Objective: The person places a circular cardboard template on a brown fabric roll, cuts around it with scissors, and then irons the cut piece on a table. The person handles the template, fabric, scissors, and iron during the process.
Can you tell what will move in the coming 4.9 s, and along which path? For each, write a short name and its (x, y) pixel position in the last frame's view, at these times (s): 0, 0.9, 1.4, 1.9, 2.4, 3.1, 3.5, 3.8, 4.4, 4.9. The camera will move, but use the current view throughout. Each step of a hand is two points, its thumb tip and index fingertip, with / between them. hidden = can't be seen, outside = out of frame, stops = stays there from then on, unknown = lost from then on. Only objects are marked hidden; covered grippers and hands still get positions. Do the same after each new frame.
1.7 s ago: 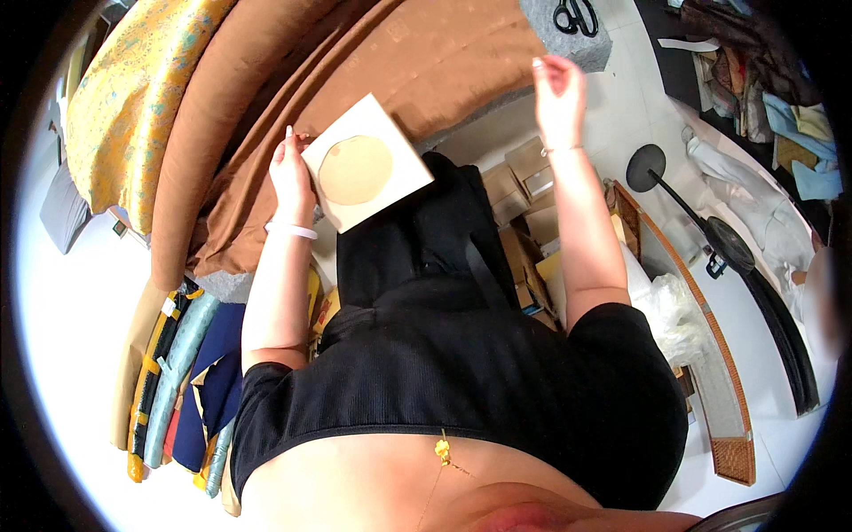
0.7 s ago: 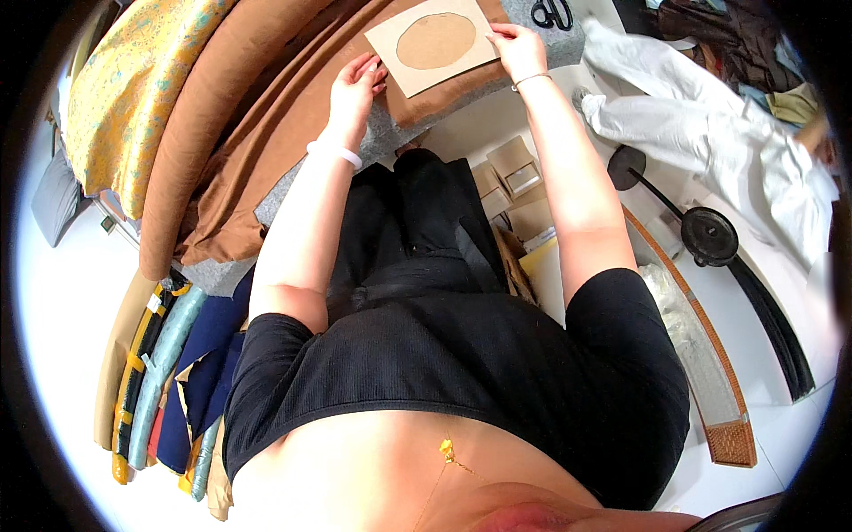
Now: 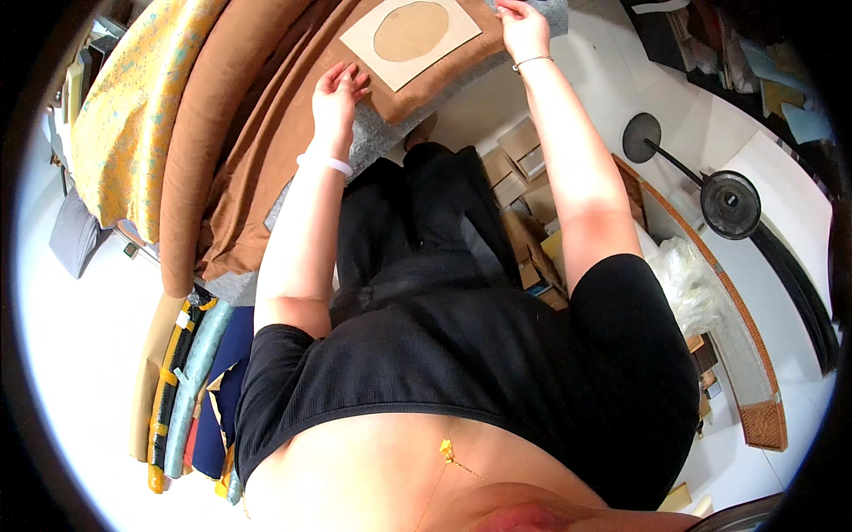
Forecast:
cardboard template with oval: (411, 32) (411, 32) (409, 32) (412, 31) (414, 34) (434, 63) stops
brown fabric: (326, 56) (326, 56) (326, 56) (326, 56) (312, 94) (341, 69) (340, 63) (336, 76) (338, 75) (325, 88)
left hand: (348, 73)/(344, 65) (328, 118)/(327, 112) (368, 81)/(372, 67) (378, 72)/(380, 68) (387, 61)/(387, 69) (400, 95)/(400, 96) (400, 96)/(401, 95) (403, 98)/(403, 97) stops
right hand: (500, 8)/(499, 6) outside (459, 13)/(467, 7) (459, 19)/(470, 2) (482, 31)/(506, 25) (519, 46)/(530, 43) outside outside outside (347, 2)/outside

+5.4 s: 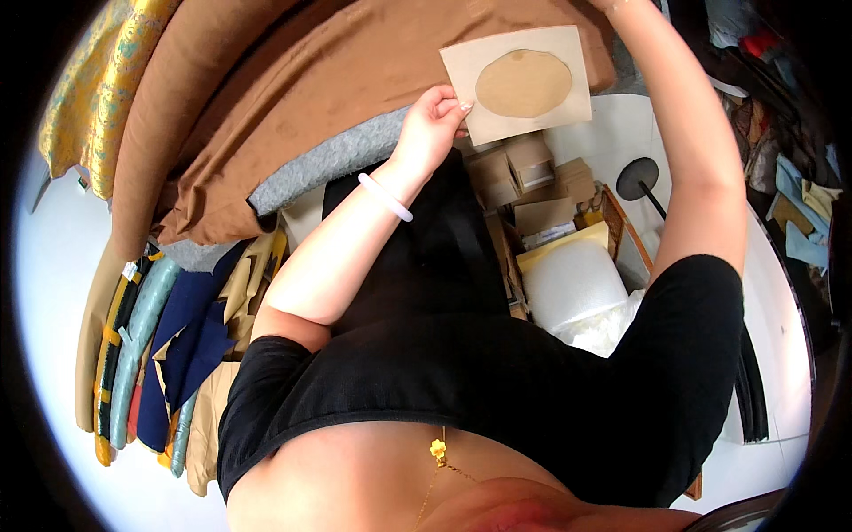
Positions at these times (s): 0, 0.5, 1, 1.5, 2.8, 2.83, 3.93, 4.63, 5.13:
cardboard template with oval: (520, 84) (525, 85) (525, 87) (521, 97) (598, 164) (597, 166) (611, 165) (610, 166) (575, 154)
brown fabric: (393, 64) (402, 75) (402, 75) (402, 83) (468, 42) (470, 42) (460, 38) (421, 36) (450, 41)
left hand: (470, 103)/(468, 101) (468, 102)/(466, 98) (438, 103)/(448, 89) (373, 72)/(390, 41) outside outside (435, 11)/outside outside outside
right hand: outside (654, 41)/(668, 39) (560, 114)/(554, 109) (565, 111)/(562, 108) (600, 168)/(594, 149) (599, 165)/(593, 146) (590, 93)/(579, 108) (604, 111)/(595, 99) (602, 150)/(576, 132)

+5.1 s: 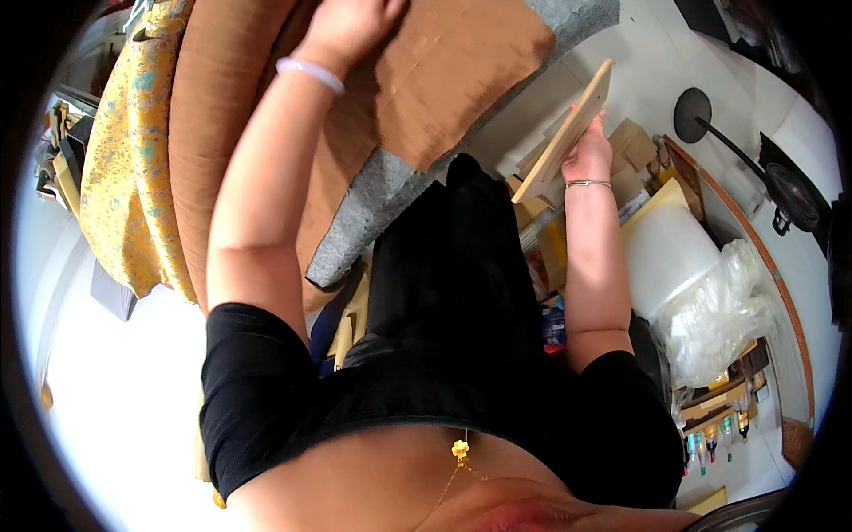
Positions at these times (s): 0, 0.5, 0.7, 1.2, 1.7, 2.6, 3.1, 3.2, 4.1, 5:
cardboard template with oval: (564, 132) (535, 137) (524, 136) (430, 91) (402, 96) (429, 59) (425, 68) (425, 68) (428, 61) (427, 57)
brown fabric: (393, 86) (389, 94) (363, 96) (322, 138) (338, 140) stops
left hand: outside (353, 78)/(371, 40) (295, 121)/(288, 89) (288, 145)/(278, 117) (320, 132)/(319, 103) (327, 134)/(328, 101) (332, 134)/(326, 101) (346, 128)/(329, 93) (438, 141)/(379, 113) (431, 137)/(380, 111)
right hand: (606, 109)/(575, 102) (579, 116)/(557, 107) (567, 117)/(554, 108) (519, 83)/(531, 71) (508, 58)/(514, 45) (505, 49)/(520, 38) (543, 80)/(551, 62) (534, 73)/(541, 51) (510, 59)/(499, 15) (511, 57)/(498, 22)

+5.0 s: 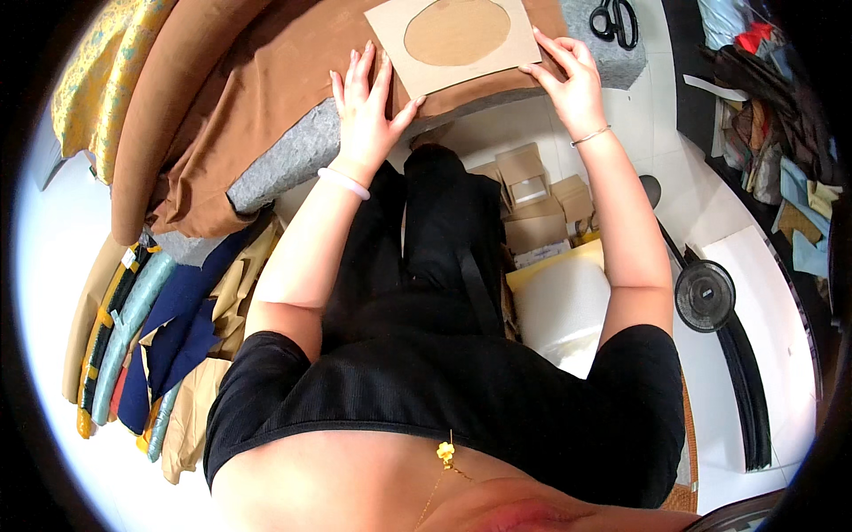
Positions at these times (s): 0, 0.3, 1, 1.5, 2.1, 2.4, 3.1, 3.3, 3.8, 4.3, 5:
cardboard template with oval: (455, 32) (476, 28) stops
black scissors: (611, 12) (611, 12) (611, 9) outside (656, 13) outside outside outside stops
left hand: (417, 101)/(388, 54) (338, 99)/(308, 68) (407, 69)/(418, 27) (501, 47)/(509, 12) (492, 52)/(504, 13) (483, 45)/(493, 7) unknown
right hand: (526, 68)/(534, 36) (528, 67)/(537, 32) (609, 28)/(624, 19) (627, 31)/(630, 28) (692, 56)/(698, 45) outside outside outside outside outside outside

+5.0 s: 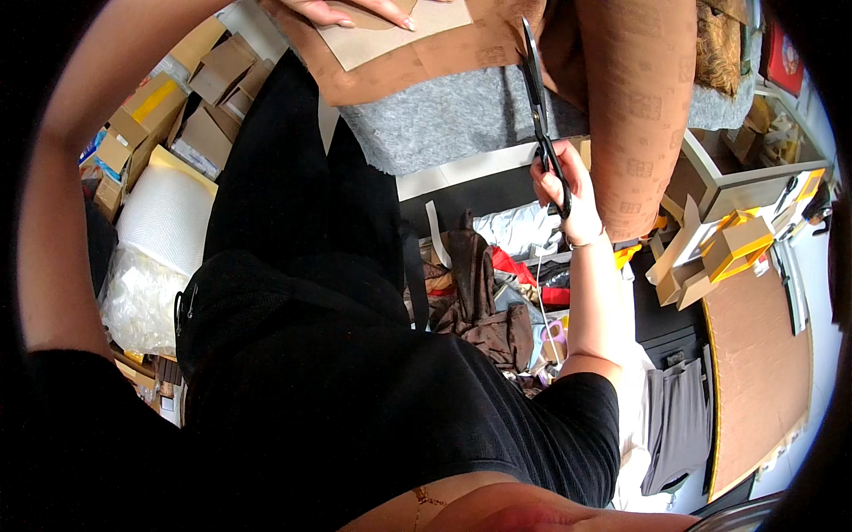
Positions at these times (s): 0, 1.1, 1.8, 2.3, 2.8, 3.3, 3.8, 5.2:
brown fabric: (439, 52) (439, 52) (439, 52) (439, 52) (439, 52) (453, 42) stops
black scissors: (542, 120) (528, 111) (525, 105) (525, 107) (518, 101) (577, 115) (568, 173) (536, 106)
left hand: (341, 16)/(403, 13) (338, 23)/(397, 15) (342, 25)/(400, 16) (346, 26)/(402, 16) (356, 24)/(411, 14) (365, 27)/(421, 17) (367, 25)/(421, 18) outside
right hand: (536, 175)/(543, 166) (514, 165)/(529, 155) (513, 159)/(528, 151) (511, 158)/(527, 153) (499, 160)/(525, 148) (539, 175)/(567, 164) (531, 223)/(570, 217) (520, 161)/(545, 155)

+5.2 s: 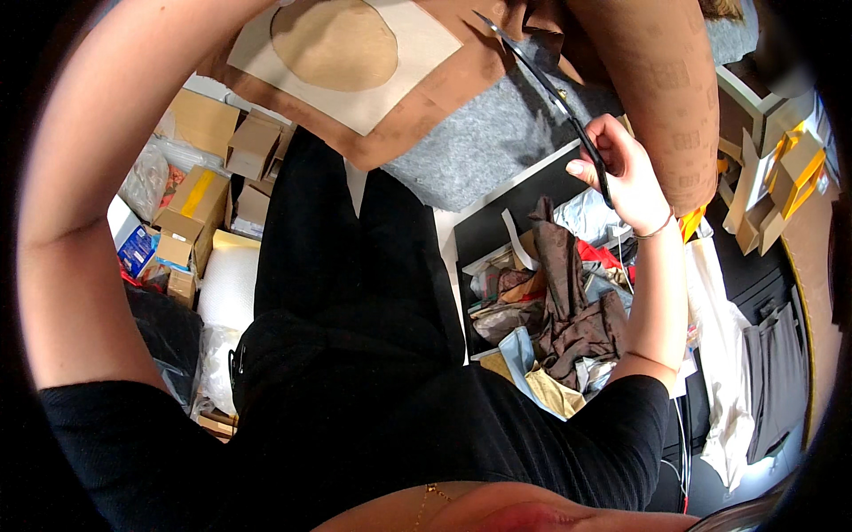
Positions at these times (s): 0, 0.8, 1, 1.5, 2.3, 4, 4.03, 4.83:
black scissors: (562, 104) (552, 88) (552, 88) (545, 77) (528, 58) outside outside outside
left hand: outside (294, 33)/outside (246, 63)/(224, 21) (227, 113)/(219, 74) (299, 113)/(310, 72) (302, 115)/(312, 74) stops
right hand: (565, 168)/(589, 152) (560, 156)/(579, 138) (562, 154)/(580, 140) (557, 145)/(575, 129) (535, 126)/(559, 114) (499, 59)/(523, 54) (498, 60)/(523, 54) (464, 26)/(497, 26)

